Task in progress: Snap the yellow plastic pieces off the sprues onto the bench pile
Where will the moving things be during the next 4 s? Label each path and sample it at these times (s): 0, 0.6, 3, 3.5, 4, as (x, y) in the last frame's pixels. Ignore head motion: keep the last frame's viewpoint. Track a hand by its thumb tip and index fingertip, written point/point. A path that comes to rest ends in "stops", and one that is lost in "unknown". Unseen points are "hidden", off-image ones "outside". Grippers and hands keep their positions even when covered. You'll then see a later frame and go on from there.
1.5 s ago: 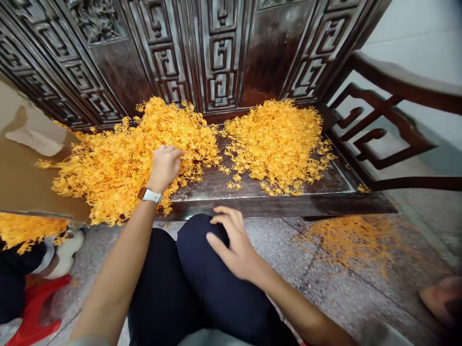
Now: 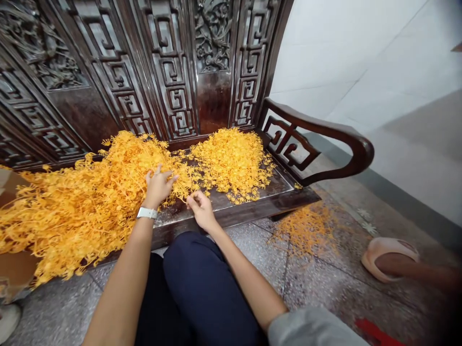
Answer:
yellow branched plastic sprue: (184, 183) (204, 196) (227, 215) (219, 218) (235, 214)
left hand: (177, 175)/(177, 178) (206, 191)/(205, 195) (195, 199)/(201, 181) (210, 195)/(208, 203) (218, 212)/(219, 203)
right hand: (187, 195)/(192, 201) (197, 204)/(204, 199) (233, 209)/(232, 203) (221, 216)/(216, 214) (222, 210)/(227, 184)

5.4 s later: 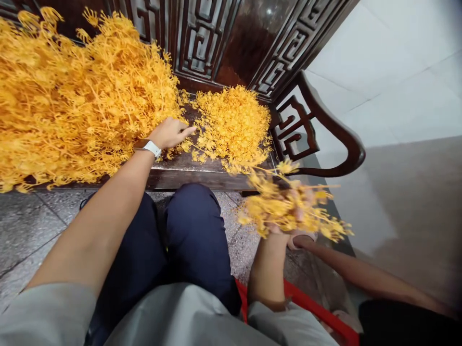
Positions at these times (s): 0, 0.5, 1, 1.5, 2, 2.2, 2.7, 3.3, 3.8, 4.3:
yellow branched plastic sprue: (289, 207) (348, 187) (231, 145) (232, 130) (264, 159) (257, 165) (251, 163) (220, 144) (242, 164) (241, 162)
left hand: (195, 131)/(177, 139) (203, 127)/(199, 129) (253, 137)/(246, 131) (218, 107)/(212, 110) (258, 155)/(255, 142) (258, 165)/(249, 165) (251, 142)/(238, 156) (225, 117)/(228, 128) (245, 147)/(240, 155) (241, 145)/(236, 154)
right hand: (305, 212)/(293, 200) (342, 175)/(331, 163) (242, 143)/(244, 124) (270, 146)/(274, 135) (290, 138)/(291, 133) (289, 132)/(290, 126) (328, 110)/(331, 110) (290, 116)/(289, 107) (260, 147)/(255, 151) (291, 131)/(289, 120)

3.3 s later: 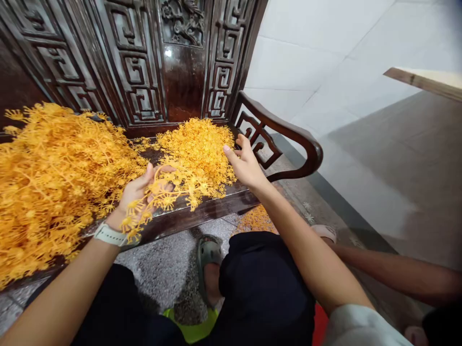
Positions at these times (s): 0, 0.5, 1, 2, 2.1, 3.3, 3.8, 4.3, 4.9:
yellow branched plastic sprue: (165, 192) (188, 208) (191, 204) (200, 201) (206, 211) (198, 198) (190, 195) (188, 196) (117, 155)
left hand: (159, 167)/(170, 173) (188, 188)/(191, 195) (183, 188)/(185, 195) (196, 207)/(187, 221) (196, 211)/(186, 225) (190, 197)/(189, 204) (182, 192)/(175, 203) (181, 196)/(165, 204) (101, 156)/(101, 163)
right hand: (222, 146)/(226, 135) (194, 190)/(194, 193) (231, 158)/(229, 145) (223, 149)/(229, 155) (236, 142)/(239, 150) (200, 164)/(191, 172) (202, 169)/(217, 179) (204, 172)/(223, 176) (233, 163)/(235, 172)

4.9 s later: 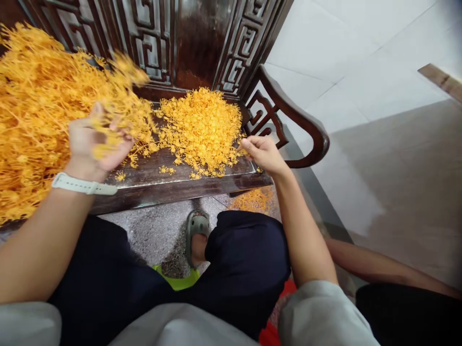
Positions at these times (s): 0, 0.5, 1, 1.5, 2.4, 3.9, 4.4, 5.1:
yellow branched plastic sprue: (121, 106) (190, 155) (192, 165) (194, 160) (156, 47) (149, 141) (150, 147) (179, 163)
left hand: (102, 103)/(104, 110) (179, 143)/(179, 142) (178, 138)/(184, 155) (184, 147)/(164, 176) (190, 94)/(204, 74) (147, 142)/(149, 146) (141, 141)/(144, 138) (165, 153)/(165, 156)
right hand: (244, 138)/(242, 149) (217, 142)/(217, 134) (198, 149)/(203, 153) (224, 122)/(195, 139) (256, 135)/(224, 125) (249, 115)/(254, 114) (200, 123)/(186, 134) (217, 117)/(221, 137)

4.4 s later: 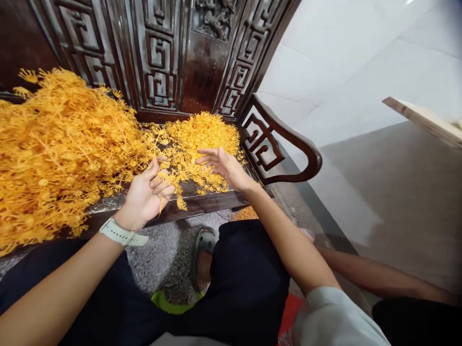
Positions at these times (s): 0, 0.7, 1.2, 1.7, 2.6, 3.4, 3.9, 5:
yellow branched plastic sprue: (165, 168) (193, 183) (197, 183) (188, 177) (228, 143) (169, 156) (190, 156) (209, 169)
left hand: (156, 163)/(161, 161) (179, 174)/(181, 177) (182, 176)/(183, 178) (174, 165)/(181, 164) (236, 161)/(224, 147) (172, 161)/(163, 164) (197, 166)/(192, 165) (197, 173)/(191, 187)
right hand: (212, 148)/(197, 156) (225, 142)/(228, 158) (231, 144)/(233, 153) (255, 127)/(240, 141) (277, 113)/(256, 139) (301, 112)/(285, 133) (227, 135)/(212, 141) (227, 112)/(227, 132)

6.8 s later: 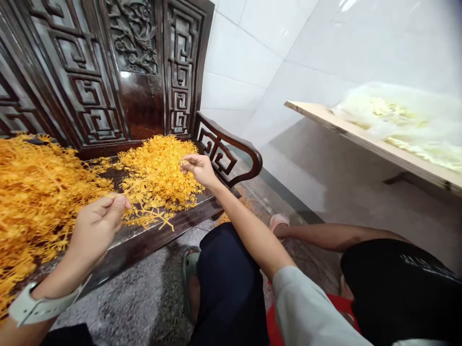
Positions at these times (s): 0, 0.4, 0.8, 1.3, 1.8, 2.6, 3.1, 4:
yellow branched plastic sprue: (148, 207) (169, 199) (159, 201) (134, 209) (147, 206) (149, 210) (162, 188) (134, 208)
left hand: (130, 196)/(131, 207) (163, 180)/(161, 190) (152, 191)/(151, 201) (122, 188)/(127, 195) (132, 191)/(133, 194) (153, 208)/(145, 211) (163, 194)/(160, 197) (143, 193)/(133, 208)
right hand: (179, 162)/(181, 164) (168, 178)/(161, 169) (169, 176)/(171, 179) (197, 150)/(198, 149) (132, 204)/(141, 207) (192, 148)/(192, 154) (164, 176)/(166, 183) (188, 160)/(193, 164)

